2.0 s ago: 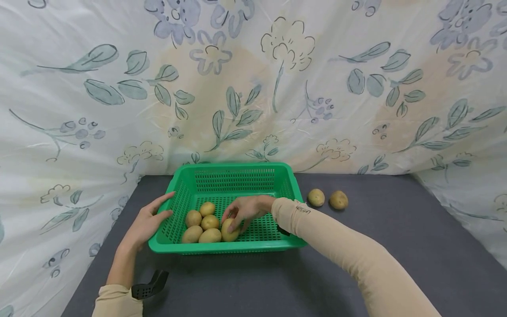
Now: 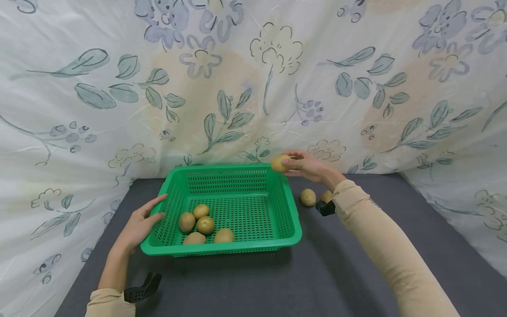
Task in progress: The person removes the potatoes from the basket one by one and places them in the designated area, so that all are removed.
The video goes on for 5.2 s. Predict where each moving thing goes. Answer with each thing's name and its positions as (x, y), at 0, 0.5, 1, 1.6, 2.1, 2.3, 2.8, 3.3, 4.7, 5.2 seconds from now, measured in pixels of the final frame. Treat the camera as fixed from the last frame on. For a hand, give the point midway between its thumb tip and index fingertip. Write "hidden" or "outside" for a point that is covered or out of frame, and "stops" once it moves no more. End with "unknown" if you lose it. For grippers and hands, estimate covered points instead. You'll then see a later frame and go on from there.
yellow oval potato: (280, 164) (300, 165) (319, 168) (337, 179) (345, 192) (346, 196) (348, 198) stops
right hand: (284, 159) (306, 160) (324, 162) (345, 174) (353, 188) (353, 192) (355, 195) (359, 196) (356, 157) (337, 154)

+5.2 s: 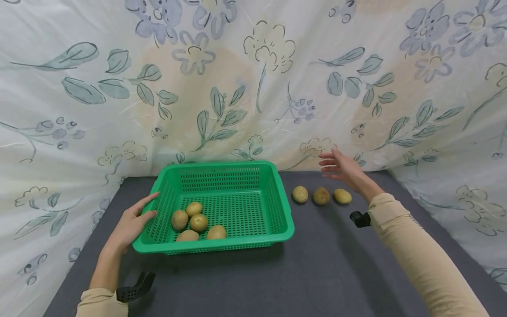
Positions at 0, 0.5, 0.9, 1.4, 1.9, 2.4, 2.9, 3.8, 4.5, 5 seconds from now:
right hand: (328, 151) (310, 148) (295, 147) (273, 148) (245, 162) (228, 170) (217, 177) (207, 210) (207, 227) (208, 234)

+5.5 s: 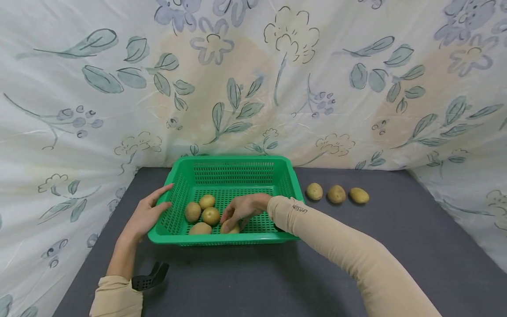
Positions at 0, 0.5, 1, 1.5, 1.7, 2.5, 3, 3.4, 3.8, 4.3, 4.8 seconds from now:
tan oval potato: (231, 228) (231, 228) (231, 226) (238, 208) (240, 198) (279, 158) (308, 153) (333, 154) (344, 164) (363, 174) (379, 184)
right hand: (223, 229) (226, 230) (227, 229) (237, 207) (240, 195) (281, 153) (311, 148) (337, 147) (350, 159) (368, 168) (385, 179)

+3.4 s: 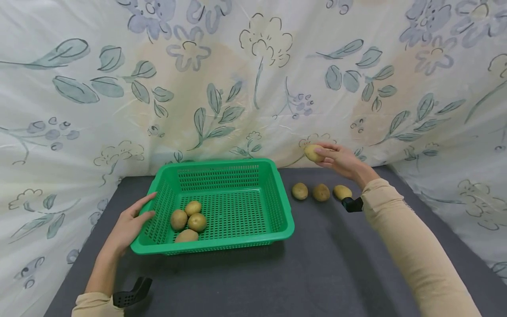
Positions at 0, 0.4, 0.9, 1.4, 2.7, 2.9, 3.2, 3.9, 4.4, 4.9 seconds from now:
tan oval potato: (314, 153) (325, 163) (345, 171) (360, 180) (359, 188) stops
right hand: (318, 147) (331, 157) (349, 165) (366, 176) (364, 185) (365, 186) (368, 183) (377, 184) (380, 173) (362, 154)

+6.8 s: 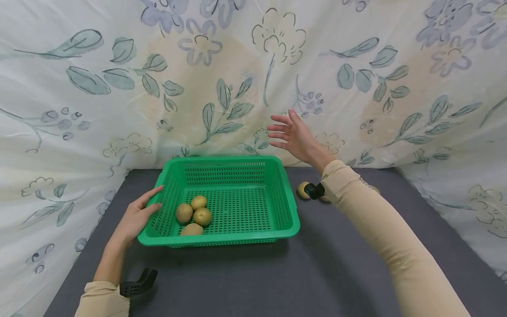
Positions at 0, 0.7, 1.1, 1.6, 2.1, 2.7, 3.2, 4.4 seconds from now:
small round yellow potato: (199, 203) (199, 203) (199, 203) (199, 203) (199, 203) (199, 203) (198, 203) (207, 173)
right hand: (281, 113) (243, 127) (228, 140) (218, 152) (205, 170) (195, 188) (192, 200) (205, 168)

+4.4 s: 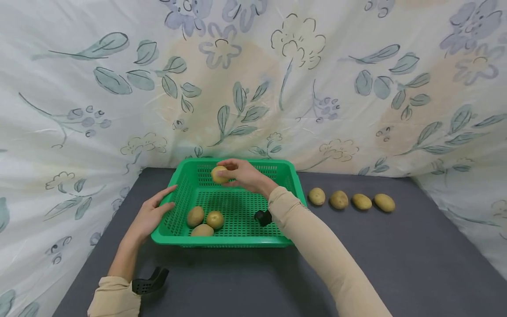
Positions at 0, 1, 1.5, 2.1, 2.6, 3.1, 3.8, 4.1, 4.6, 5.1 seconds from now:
small round yellow potato: (220, 174) (259, 161) (291, 159) (314, 178) (317, 189) (317, 198) (319, 215) (321, 216) (322, 217) (324, 219)
right hand: (219, 170) (262, 154) (296, 153) (319, 171) (322, 182) (321, 193) (320, 207) (322, 209) (323, 211) (329, 211)

